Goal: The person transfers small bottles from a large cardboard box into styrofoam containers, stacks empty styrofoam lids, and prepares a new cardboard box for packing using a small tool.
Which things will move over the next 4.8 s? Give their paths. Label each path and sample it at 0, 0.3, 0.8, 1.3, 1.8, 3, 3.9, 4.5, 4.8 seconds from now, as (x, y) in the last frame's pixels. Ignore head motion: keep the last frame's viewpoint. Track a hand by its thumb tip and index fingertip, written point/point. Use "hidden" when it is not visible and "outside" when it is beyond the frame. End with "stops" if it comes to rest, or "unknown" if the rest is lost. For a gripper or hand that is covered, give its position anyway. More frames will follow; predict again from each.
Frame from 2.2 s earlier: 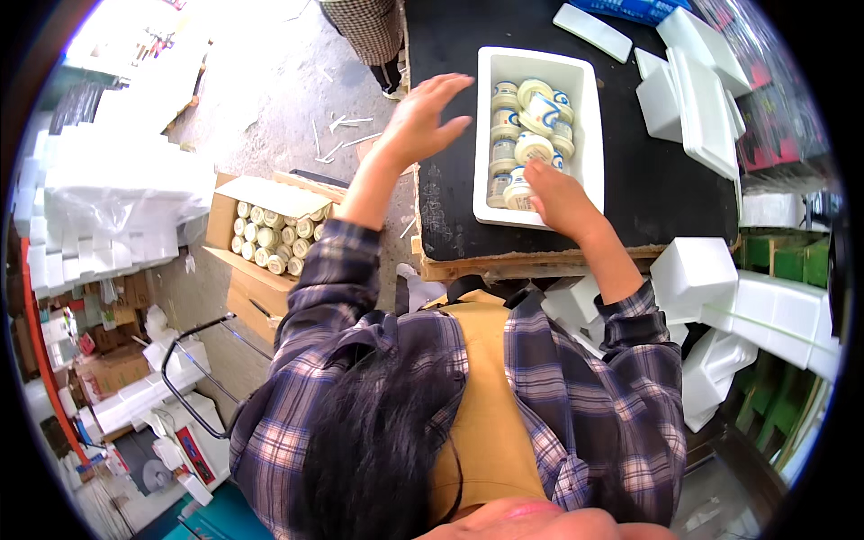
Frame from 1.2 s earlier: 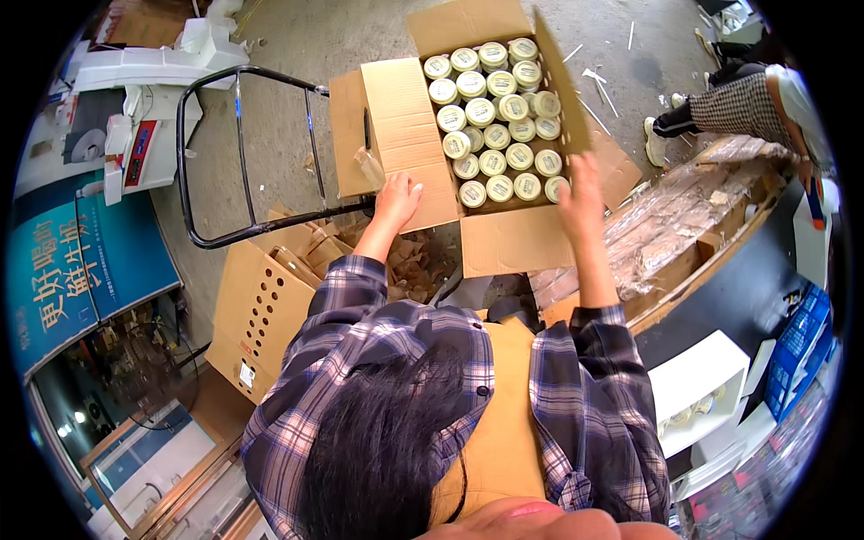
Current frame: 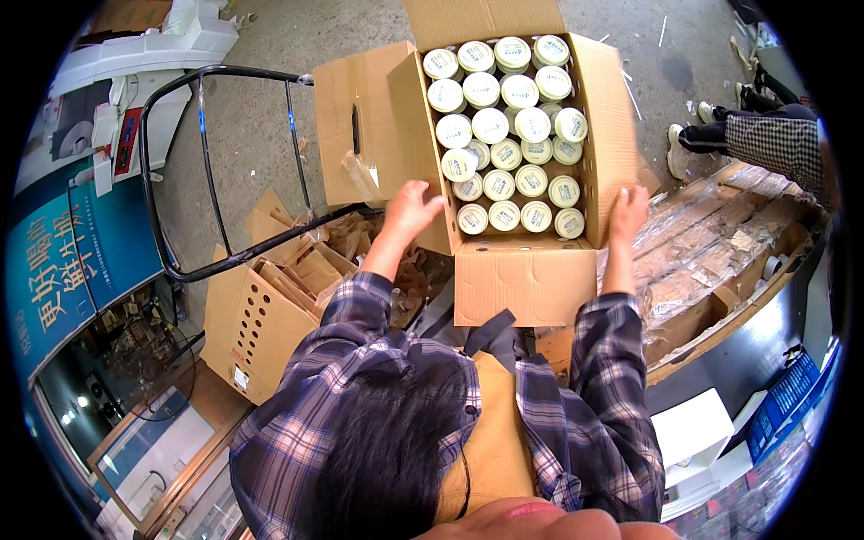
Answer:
open cardboard box of bottles: (506, 146) (527, 136) stops
white styrofoam box: (691, 439) (691, 439) (691, 439) (691, 439) (691, 439) (758, 383) (762, 389) stops
white styrofoam box: outside outside outside outside outside outside (501, 464) outside (644, 474)
small yogurt bottle: (490, 126) (490, 126) (488, 129) (497, 113) (698, 433) hidden hidden hidden hidden
small yogurt bottle: (532, 124) (532, 124) (544, 150) (593, 327) (653, 522) hidden hidden hidden hidden
left hand: (445, 197)/(432, 180) (468, 169)/(480, 157) (477, 138)/(471, 138) (501, 111)/(504, 111) (667, 441)/(720, 415) (765, 339)/(781, 346) (520, 438)/(535, 436) (624, 440)/(615, 439) (605, 414)/(587, 413)
right hand: (621, 188)/(628, 186) (562, 152)/(567, 152) (555, 159)/(551, 167) (590, 329)/(585, 322) (635, 497)/(638, 503) (645, 463)/(658, 460) (436, 447)/(443, 434) outside (684, 462)/(708, 464)

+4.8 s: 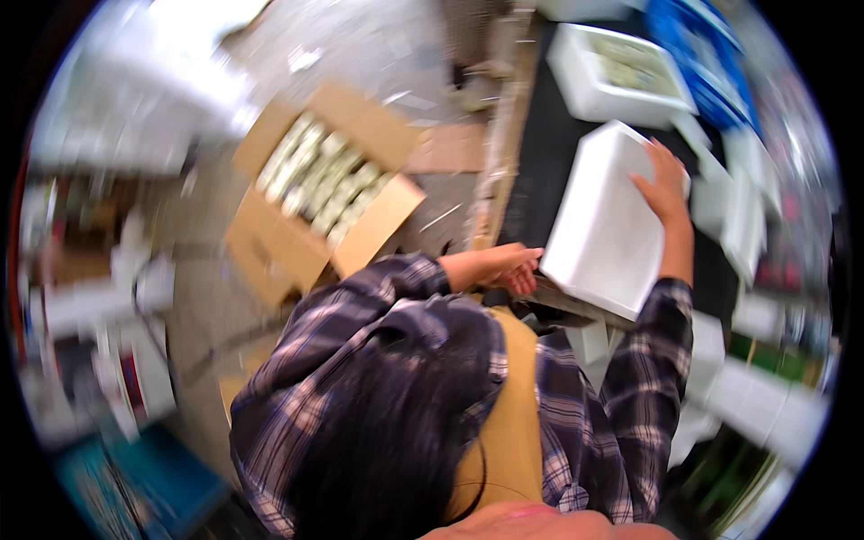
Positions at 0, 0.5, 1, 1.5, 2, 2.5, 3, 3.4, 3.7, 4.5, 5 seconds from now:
white styrofoam box: (610, 219) (600, 192) stops
stacked pair of yogurt bottles: hidden (341, 231) (341, 231) (340, 235) (327, 165) (589, 216) hidden hidden hidden hidden (585, 255)
stacked pair of yogurt bottles: hidden (356, 213) (356, 213) (362, 218) (404, 160) (617, 227) hidden hidden hidden hidden (604, 260)
stacked pair of yogurt bottles: hidden hidden (307, 234) (307, 234) (307, 234) (307, 234) (307, 234) (321, 244) (315, 239) (320, 168) (594, 164)
stacked pair of yogurt bottles: hidden hidden (352, 183) (352, 183) (352, 183) (352, 183) (352, 183) (376, 192) (364, 183) (350, 162) (620, 179)
left hand: (532, 247)/(532, 269) (318, 244)/(316, 240) (334, 247)/(331, 241) (344, 229)/(343, 233) (323, 178)/(331, 158) (582, 259)/(598, 234) (371, 169)/(374, 163) (316, 244)/(330, 247) (318, 240)/(328, 240) (333, 185)/(322, 158) (589, 208)/(611, 179)
right hand: (633, 170)/(641, 136) (360, 182)/(361, 173) (379, 191)/(379, 190) (355, 221)/(366, 207) (410, 208)/(412, 137) (609, 277)/(607, 233) (471, 163)/(459, 150) (371, 189)/(383, 195) (366, 182)/(372, 191) (358, 184)/(360, 135) (617, 221)/(617, 174)

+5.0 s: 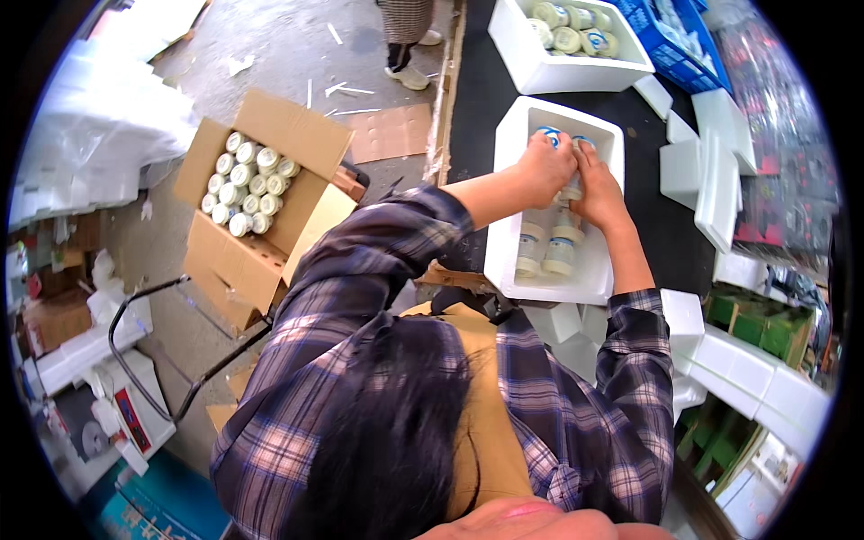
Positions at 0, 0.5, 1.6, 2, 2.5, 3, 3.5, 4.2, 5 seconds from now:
stacked yogurt bottles: (241, 226) (241, 226) (250, 226) (255, 227) (253, 218) (255, 223) (268, 226) (281, 213) (276, 204)
stacked yogurt bottles: (271, 158) (271, 158) (275, 172) (283, 181) (281, 183) (279, 184) (298, 189) (302, 200) (273, 179)
left hand: (543, 192)/(568, 160) (379, 153)/(370, 129) (260, 233)/(271, 230) (261, 232)/(283, 243) (251, 227)/(269, 235) (254, 223)/(262, 225) (270, 236)/(277, 233) (309, 225)/(289, 223) (257, 215)/(267, 215)
right hand: (577, 204)/(575, 154) (460, 132)/(444, 112) (285, 171)/(291, 177) (284, 178)/(302, 177) (285, 176)/(298, 175) (282, 177)/(294, 172) (301, 182)/(312, 178) (302, 192)/(314, 190) (290, 179)/(289, 173)

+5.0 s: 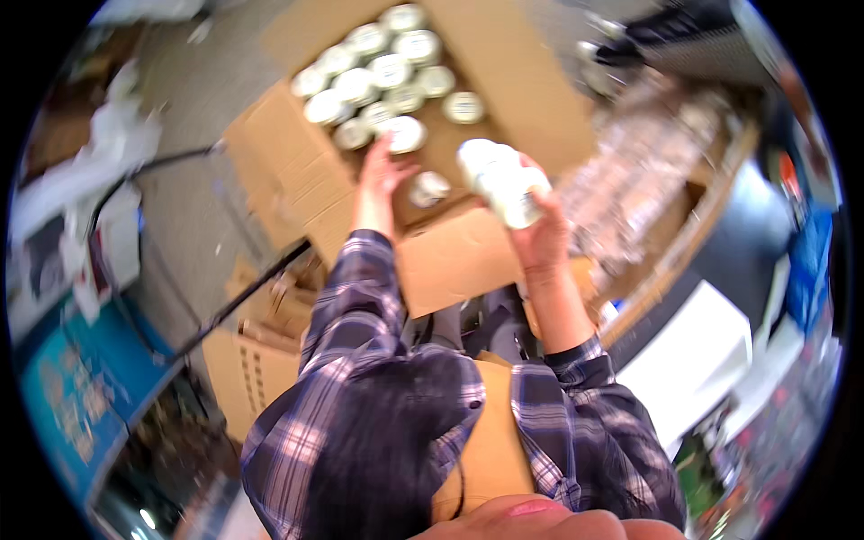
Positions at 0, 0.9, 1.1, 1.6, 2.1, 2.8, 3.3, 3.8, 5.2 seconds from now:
stacked yogurt bottles: (401, 135) (707, 359) (702, 350) (710, 340) (717, 331) hidden hidden hidden hidden
stacked yogurt bottles: (502, 182) (656, 369) (652, 365) (650, 387) (651, 387) hidden hidden hidden (662, 405)
small yogurt bottle: (429, 189) (429, 189) (429, 189) (429, 189) (429, 189) (415, 192) (371, 152) (389, 172) (727, 389)
small yogurt bottle: (463, 107) (463, 107) (463, 107) (463, 107) (463, 107) (463, 107) (453, 110) (521, 236) (681, 414)
left hand: (368, 136)/(374, 135) (700, 366)/(727, 337) (693, 353)/(717, 330) (686, 355)/(698, 352) (700, 390)/(712, 368) (423, 186)/(398, 170) (364, 140)/(379, 138) (381, 146)/(390, 148) (725, 378)/(725, 365)
right hand: (522, 195)/(500, 158) (644, 387)/(682, 360) (637, 382)/(680, 354) (653, 398)/(675, 374) (665, 386)/(679, 364) (664, 280)/(666, 267) (447, 109)/(461, 120) (534, 263)/(538, 254) (665, 421)/(679, 415)

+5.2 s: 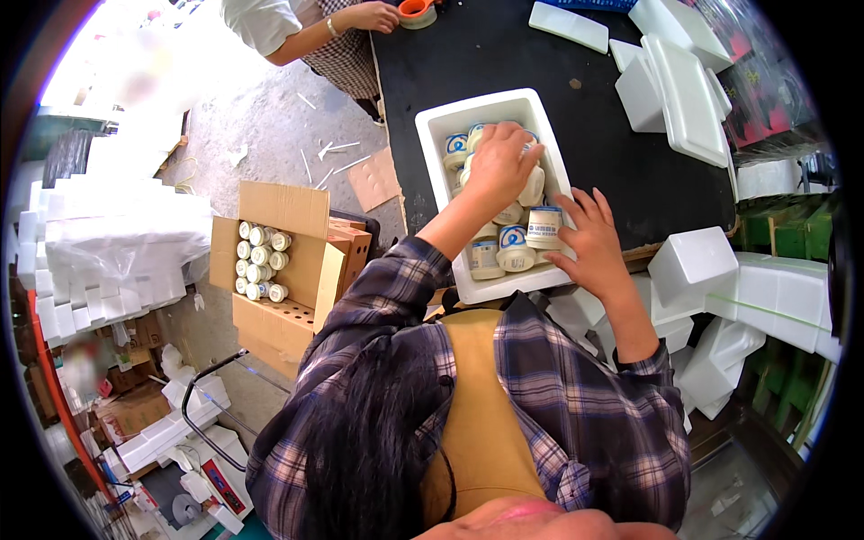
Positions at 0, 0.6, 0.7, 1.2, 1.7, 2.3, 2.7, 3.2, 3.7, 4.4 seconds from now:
white styrofoam box: (499, 193) (481, 80) (497, 32) stops
white styrofoam box: (682, 30) (682, 30) (682, 30) (682, 30) (669, 33) (615, 53) (536, 158) (545, 185) stops
small styrofoam box: hidden hidden hidden hidden hidden (594, 292) (594, 292) (594, 292) (594, 292) (637, 292)
stacked styrofoam boxes: hidden hidden hidden hidden hidden (592, 382) (592, 382) (592, 382) (579, 393) (578, 467)
left hand: (532, 147)/(524, 141) (482, 179)/(460, 123) (513, 162)/(507, 106) (511, 176)/(513, 145) (498, 194)/(500, 162) (427, 102)/(413, 68) (447, 141)/(451, 112) (533, 334)/(541, 325) (570, 299)/(567, 270) (591, 291)/(603, 265)
right hand: (556, 251)/(563, 228) (578, 144)/(585, 130) (588, 127)/(598, 110) (707, 82)/(710, 75) (668, 42)/(679, 37) (560, 205)/(569, 199) (485, 259)/(505, 244) (532, 416)/(529, 421) (538, 405)/(531, 402) (566, 469)/(568, 459)

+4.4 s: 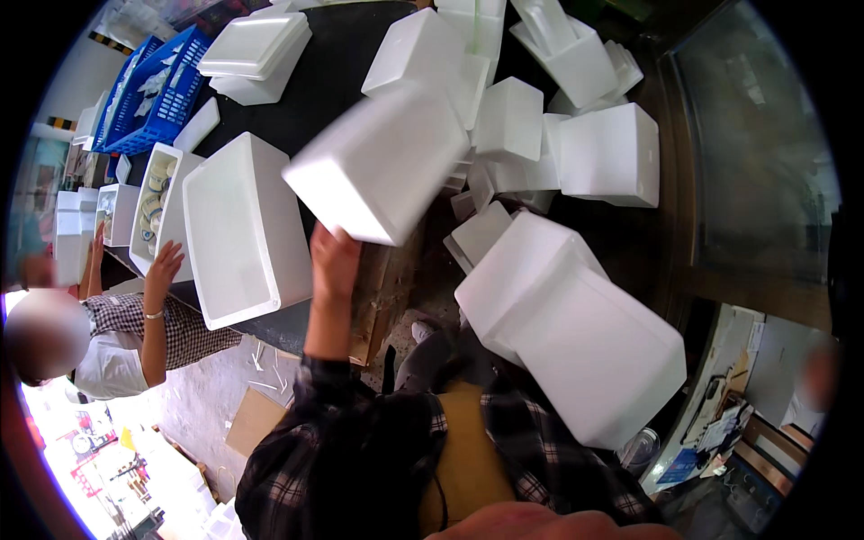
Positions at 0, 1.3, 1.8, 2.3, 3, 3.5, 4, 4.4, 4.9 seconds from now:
small styrofoam box: (378, 162) hidden hidden hidden hidden hidden hidden (204, 85) hidden
white styrofoam box: hidden (489, 251) (509, 266) (494, 321) (459, 344) (456, 334) (464, 357) (487, 293) (256, 102)
stack of styrofoam lids: (472, 269) (472, 269) (472, 269) (472, 269) (491, 239) (484, 241) (451, 214) (244, 238) hidden
left hand: (350, 221)/(347, 194) (427, 299)/(423, 290) (471, 252)/(465, 238) (442, 300)/(444, 300) (412, 322)/(409, 316) (406, 344)/(402, 333) (406, 363)/(416, 352) (404, 318)/(413, 291) (267, 229)/(270, 201)
right hand: (626, 319)/(624, 306) (568, 274)/(562, 273) (567, 293)/(560, 298) (565, 318)/(555, 317) (516, 252)/(520, 256) (511, 252)/(515, 254) (553, 277)/(556, 267) (615, 255)/(620, 102) unknown

